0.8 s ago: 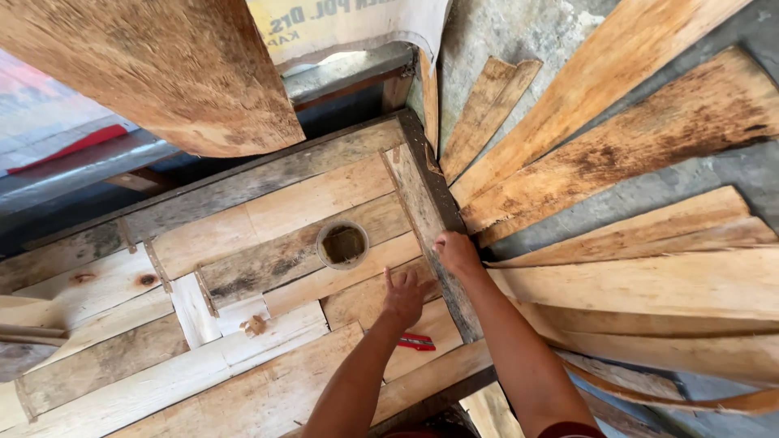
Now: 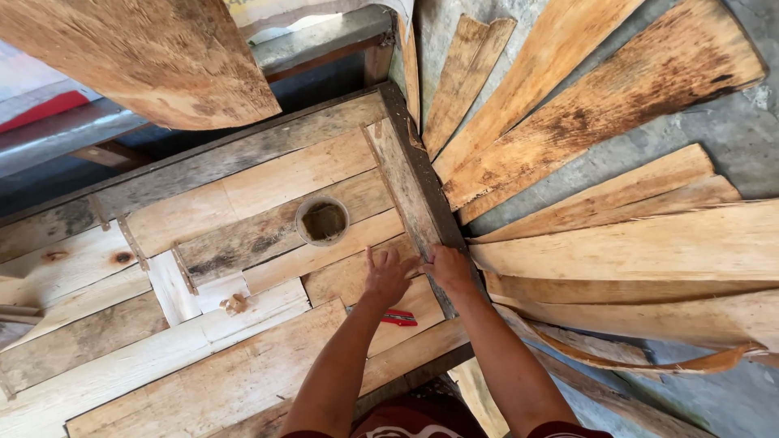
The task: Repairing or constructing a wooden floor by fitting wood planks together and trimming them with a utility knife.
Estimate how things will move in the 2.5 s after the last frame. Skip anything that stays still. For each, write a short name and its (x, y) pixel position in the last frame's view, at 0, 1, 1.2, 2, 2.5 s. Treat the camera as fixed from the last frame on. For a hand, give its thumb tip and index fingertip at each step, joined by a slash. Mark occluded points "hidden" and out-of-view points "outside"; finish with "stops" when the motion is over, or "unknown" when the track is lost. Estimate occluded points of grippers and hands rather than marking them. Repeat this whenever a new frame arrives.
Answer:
thin brown tape strip: (393, 195) (402, 207) (404, 213) (408, 232) (409, 236)
left hand: (404, 279)/(419, 257) (406, 282)/(415, 258) (408, 289)/(416, 265) (393, 358)/(400, 342) (437, 365)/(446, 347)
right hand: (420, 271)/(433, 264) (439, 282)/(441, 286) (449, 287)/(449, 289) (455, 337)/(463, 330) (453, 349)/(462, 332)

